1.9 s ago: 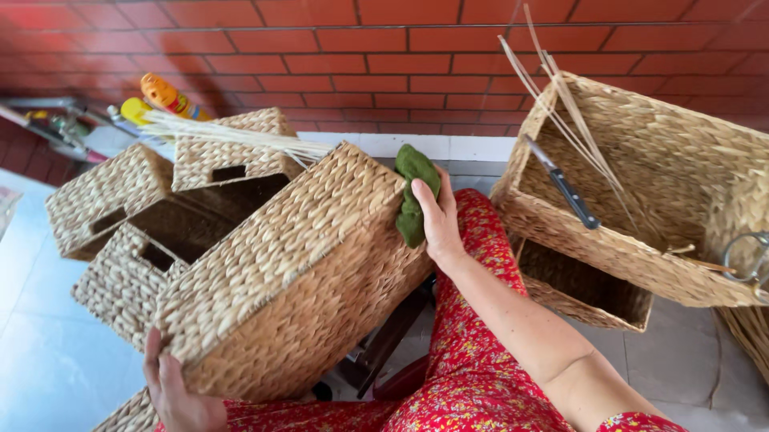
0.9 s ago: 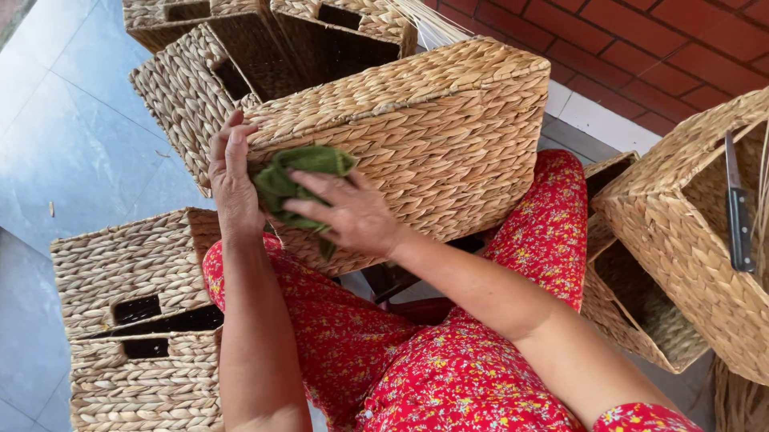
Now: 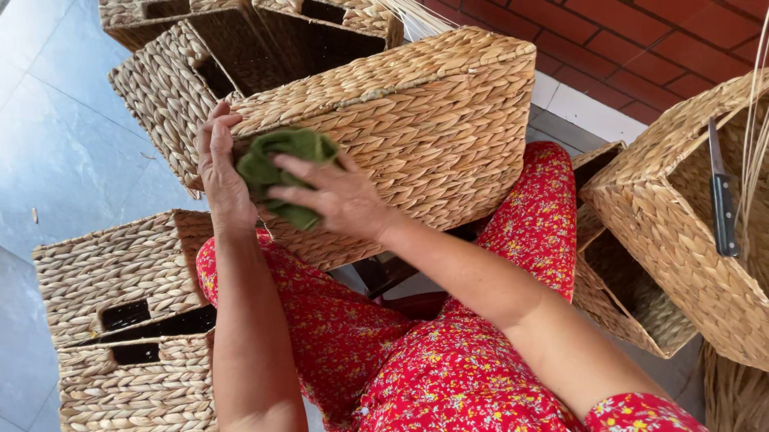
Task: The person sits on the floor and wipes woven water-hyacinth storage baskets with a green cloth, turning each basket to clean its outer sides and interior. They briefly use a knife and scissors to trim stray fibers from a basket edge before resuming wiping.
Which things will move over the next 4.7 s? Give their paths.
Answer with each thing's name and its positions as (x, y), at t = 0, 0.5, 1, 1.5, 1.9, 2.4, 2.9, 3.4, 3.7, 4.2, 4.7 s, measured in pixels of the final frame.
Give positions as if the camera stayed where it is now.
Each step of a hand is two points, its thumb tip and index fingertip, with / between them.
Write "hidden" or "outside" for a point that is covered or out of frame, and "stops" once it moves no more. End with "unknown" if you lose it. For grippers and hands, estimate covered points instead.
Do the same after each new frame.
green cloth: (284, 172) (495, 110) (338, 206) (441, 192) (336, 239) (445, 203) (377, 217) (420, 174) (308, 183) (500, 97) (384, 110)
left hand: (214, 124)/(236, 122) (221, 120)/(239, 111) (208, 126)/(230, 118) (216, 113)/(239, 105) (209, 113)/(229, 106) (217, 111)/(233, 103) (211, 116)/(231, 109) (214, 110)/(235, 104) (212, 110)/(229, 106) (213, 109)/(238, 103) (204, 111)/(238, 97)
right hand: (303, 212)/(277, 196) (462, 127)/(467, 115) (349, 252)/(330, 229) (427, 225)/(417, 201) (365, 271)/(337, 267) (419, 235)/(425, 210) (388, 255)/(378, 242) (383, 207)/(392, 177) (324, 223)/(301, 212) (455, 110)/(471, 91) (392, 147)/(371, 126)

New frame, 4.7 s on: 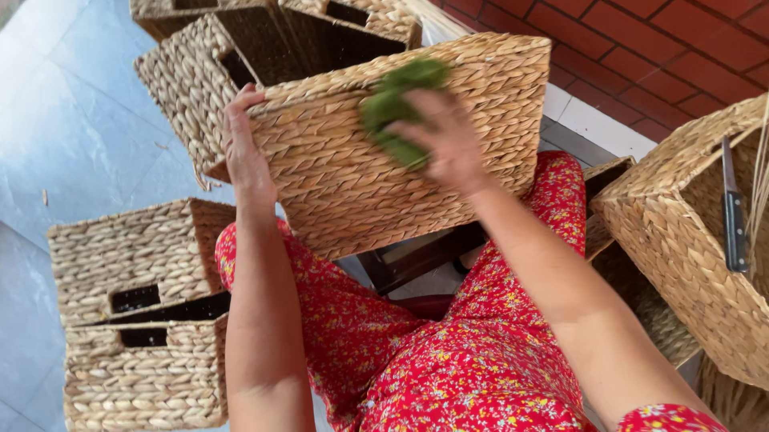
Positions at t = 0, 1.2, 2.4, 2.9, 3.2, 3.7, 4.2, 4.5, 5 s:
green cloth: (402, 110) (538, 112) (405, 216) (423, 212) (493, 193) (362, 208) (528, 123) (341, 157) (558, 90)
right hand: (407, 147)/(389, 125) (502, 129)/(512, 105) (390, 260)/(384, 236) (434, 244)/(424, 236) (471, 216)/(477, 202) (361, 245)/(354, 233) (511, 140)/(522, 123) (335, 200)/(321, 174) (546, 111)/(549, 84)

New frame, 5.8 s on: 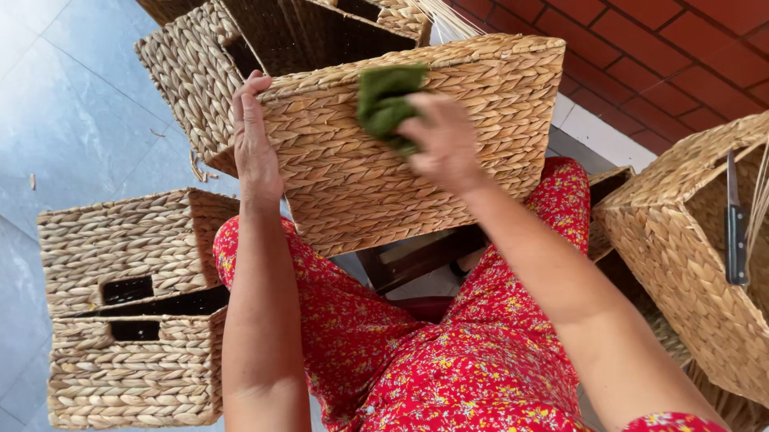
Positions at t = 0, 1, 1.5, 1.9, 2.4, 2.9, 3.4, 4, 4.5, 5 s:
green cloth: (390, 106) (399, 186) (425, 205) (354, 231) (445, 204) (382, 224) (470, 169) (503, 106) (385, 117) (538, 72)
left hand: (241, 93)/(269, 78) (242, 95)/(266, 79) (239, 92)/(235, 65) (238, 103)/(261, 85) (240, 104)/(264, 87) (229, 103)/(256, 90) (235, 97)/(260, 87) (240, 94)/(264, 82) (241, 89)/(263, 76) (236, 85)/(259, 61)
right hand: (395, 139)/(391, 127) (427, 224)/(420, 206) (405, 243)/(416, 230) (378, 267)/(367, 253) (414, 239)/(430, 212) (375, 255)/(376, 241) (444, 175)/(458, 171) (505, 120)/(507, 124) (359, 147)/(365, 132) (521, 93)/(538, 84)

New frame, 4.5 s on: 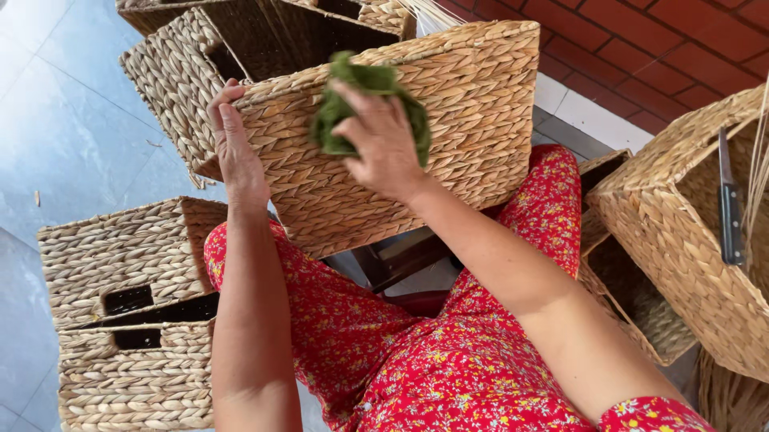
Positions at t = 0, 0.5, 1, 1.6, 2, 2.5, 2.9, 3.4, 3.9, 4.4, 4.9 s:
green cloth: (367, 113) (519, 58) (292, 123) (514, 84) (308, 181) (490, 151) (326, 225) (482, 200) (362, 215) (504, 112) (358, 122)
left hand: (219, 94)/(240, 80) (213, 90)/(235, 65) (201, 96)/(232, 68) (223, 94)/(240, 68) (217, 91)/(231, 64) (225, 95)/(240, 72) (222, 101)/(234, 80) (226, 107)/(238, 88) (219, 109)/(232, 91) (226, 106)/(239, 88) (225, 108)/(239, 88)
right hand: (344, 145)/(347, 129) (504, 80)/(519, 69) (291, 176)/(271, 158) (498, 123)/(500, 114) (305, 243)/(304, 227) (497, 187)/(493, 185) (333, 265)/(326, 262) (483, 219)/(478, 220) (352, 245)/(346, 242) (483, 129)/(491, 122) (355, 137)/(344, 138)

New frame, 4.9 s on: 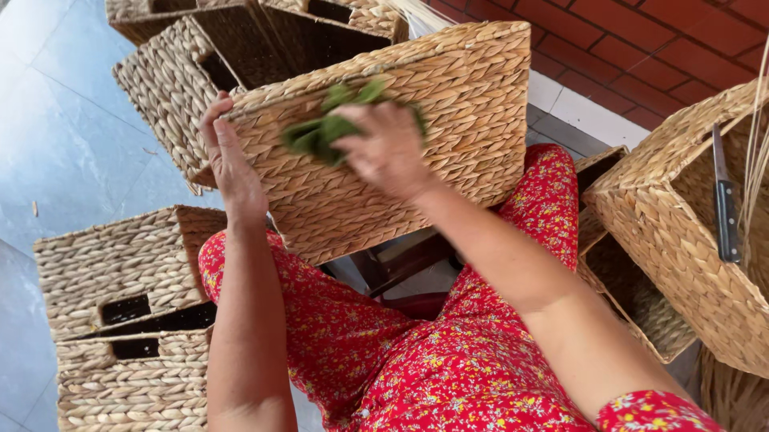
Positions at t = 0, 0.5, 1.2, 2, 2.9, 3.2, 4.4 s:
green cloth: (348, 125) (437, 70) (509, 75) (393, 167) (374, 218) (485, 170) (441, 125)
left hand: (215, 115)/(228, 94) (218, 106)/(233, 87) (216, 99)/(231, 79) (215, 106)/(226, 83) (210, 114)/(223, 92) stops
right hand: (346, 140)/(335, 142) (403, 90)/(410, 90) (503, 103)/(490, 100) (398, 206)/(390, 206) (388, 251)/(380, 252) (475, 202)/(469, 194) (415, 145)/(411, 144)

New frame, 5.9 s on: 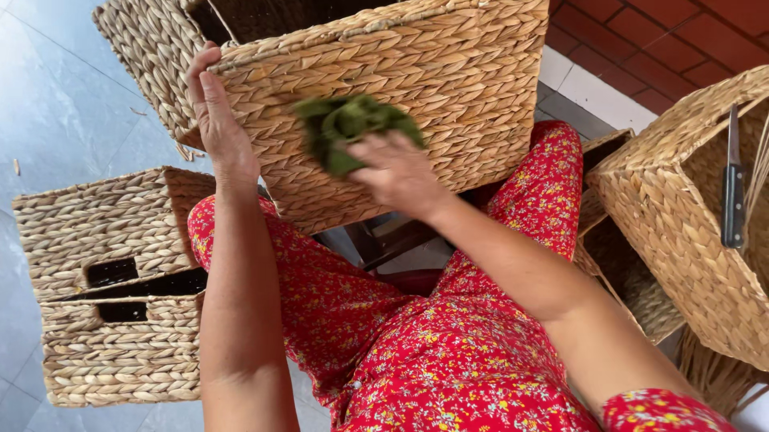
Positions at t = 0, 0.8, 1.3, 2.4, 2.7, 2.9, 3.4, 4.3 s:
woven rectangular storage basket: (382, 108) (385, 103) (391, 106) (407, 107) (413, 160) (413, 163) (407, 168) (422, 192)
green cloth: (354, 132) (329, 203) (509, 121) (533, 141) (550, 76) (552, 77) (594, 99) (697, 152)
left hand: (199, 67)/(213, 44) (200, 69)/(212, 45) (203, 60)/(216, 39) (147, 119)/(190, 101) (224, 147)/(228, 127) (237, 171)/(227, 153) (244, 203)/(195, 160) (285, 303)/(232, 298)
right hand: (363, 170)/(356, 180) (337, 246)/(334, 245) (519, 126)/(521, 116) (560, 75)/(545, 58) (553, 77)/(544, 77) (555, 76)/(544, 69) (581, 94)/(569, 87) outside

